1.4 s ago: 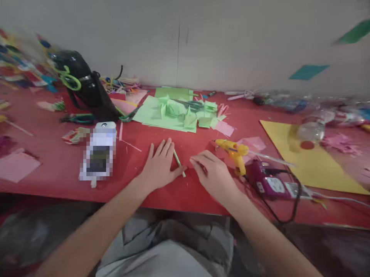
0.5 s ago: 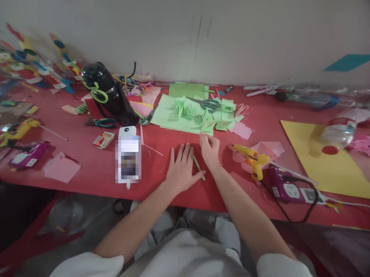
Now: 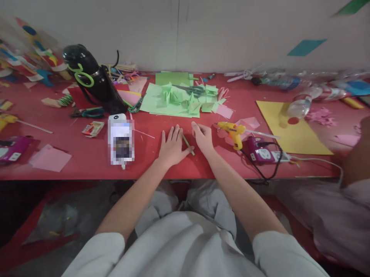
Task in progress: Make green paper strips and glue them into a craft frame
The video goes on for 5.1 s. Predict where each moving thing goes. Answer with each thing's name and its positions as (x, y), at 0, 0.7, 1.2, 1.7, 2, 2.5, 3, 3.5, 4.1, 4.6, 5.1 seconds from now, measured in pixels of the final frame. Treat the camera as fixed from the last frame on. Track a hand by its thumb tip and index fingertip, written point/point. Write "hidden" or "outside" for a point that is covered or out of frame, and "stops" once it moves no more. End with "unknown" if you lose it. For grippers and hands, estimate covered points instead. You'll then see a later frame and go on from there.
left hand: (193, 144)/(183, 128) (193, 145)/(182, 128) (192, 145)/(182, 128) (192, 145)/(182, 128) (191, 145)/(182, 128) (191, 145)/(182, 128) (191, 145)/(181, 128) (192, 146)/(182, 127) (190, 143)/(182, 128) (180, 139)/(181, 141) (166, 100)/(169, 93)
right hand: (194, 120)/(197, 135) (190, 122)/(190, 131) (188, 123)/(187, 132) (187, 124)/(187, 133) (187, 124)/(187, 133) (186, 124)/(186, 134) (186, 125)/(185, 132) (185, 126)/(185, 134) (188, 128)/(194, 139) (195, 128)/(197, 136) (180, 138)/(182, 107)

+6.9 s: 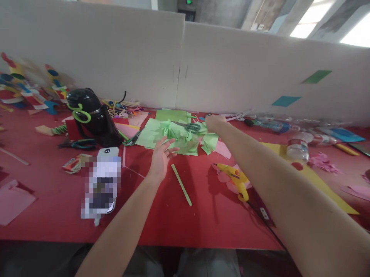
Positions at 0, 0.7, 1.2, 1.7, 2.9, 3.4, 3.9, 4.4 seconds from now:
wide light green paper strip: (210, 142) (189, 152) (181, 216) (177, 230) (180, 228) (176, 225) (177, 223) (181, 224)
left hand: (169, 142)/(167, 137) (176, 164)/(168, 142) (162, 223)/(165, 222) (160, 241)/(160, 239) (162, 233)/(167, 226) (183, 271)/(191, 236) (177, 243)/(189, 232) (179, 231)/(185, 225)
right hand: (207, 132)/(206, 125) (210, 151)/(202, 149) (202, 227)/(197, 226) (201, 241)/(199, 239) (200, 232)/(199, 234) (201, 234)/(199, 236) (197, 242)/(199, 236) (196, 230)/(197, 233)

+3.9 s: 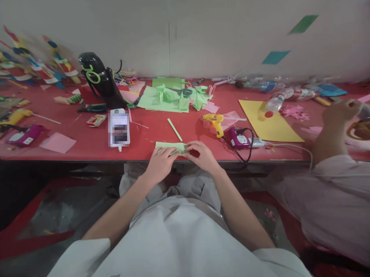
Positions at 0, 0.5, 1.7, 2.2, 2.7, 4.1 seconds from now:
left hand: (172, 157)/(180, 153) (173, 151)/(178, 150) (171, 157)/(177, 153) (168, 155)/(172, 152) stops
right hand: (184, 155)/(186, 153) (184, 150)/(185, 152) (179, 156)/(175, 154) (181, 153)/(177, 154) stops

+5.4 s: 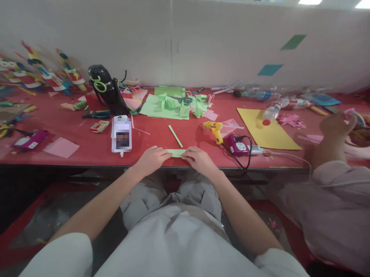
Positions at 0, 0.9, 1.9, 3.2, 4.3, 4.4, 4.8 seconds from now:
wide light green paper strip: (176, 153) (176, 153) (180, 135) (176, 141) (176, 140) (176, 140) (177, 147)
left hand: (167, 156)/(171, 157) (164, 154)/(170, 156) (178, 149)/(178, 149) (175, 127)/(174, 126) (171, 121)/(170, 127) (171, 121)/(170, 126) (176, 127)/(175, 129)
right hand: (184, 156)/(181, 158) (186, 155)/(182, 157) (181, 135)/(179, 137) (176, 134)/(178, 139) stops

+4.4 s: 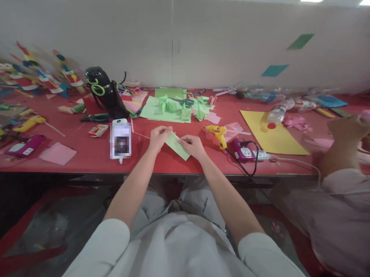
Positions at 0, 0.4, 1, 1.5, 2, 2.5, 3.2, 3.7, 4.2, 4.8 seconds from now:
wide light green paper strip: (177, 145) (179, 153) (176, 146) (176, 144) (174, 141) (174, 139) (176, 138) (176, 138) (175, 138) (178, 145)
left hand: (173, 126)/(172, 131) (178, 132)/(176, 134) (173, 129)/(170, 128) (173, 133)/(171, 130) (171, 131)/(168, 128) (169, 130)/(165, 126) (171, 130)/(168, 128) (171, 131)/(167, 128) (171, 131)/(168, 128) (176, 141)/(174, 138)
right hand: (178, 140)/(179, 143) (176, 139)/(177, 144) (176, 141)/(177, 144) (177, 141)/(179, 144) (180, 138)/(180, 141) (183, 137)/(183, 137) (189, 131)/(188, 139) (188, 133)/(187, 138) (186, 133)/(186, 141) (187, 136)/(189, 143)

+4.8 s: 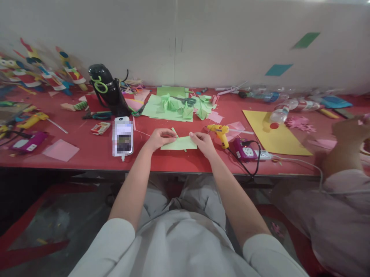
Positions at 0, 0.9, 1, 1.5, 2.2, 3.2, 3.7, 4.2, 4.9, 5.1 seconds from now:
wide light green paper strip: (180, 143) (181, 154) (179, 153) (181, 155) (183, 153) (184, 148) (186, 146) (187, 145) (187, 141) (183, 142)
left hand: (177, 140)/(176, 136) (187, 141)/(187, 140) (187, 139)/(186, 140) (189, 143)/(188, 141) (189, 145)/(187, 142) (188, 143)/(185, 141) (187, 142)/(183, 144) (185, 139)/(184, 144) (182, 138)/(181, 140) (178, 138)/(176, 140)
right hand: (189, 135)/(191, 141) (188, 138)/(187, 138) (188, 138)/(188, 139) (187, 137)/(188, 141) (191, 134)/(190, 140) (197, 131)/(194, 135) (198, 131)/(195, 134) (200, 130)/(197, 132) (201, 130)/(198, 132) (197, 134)/(196, 134)

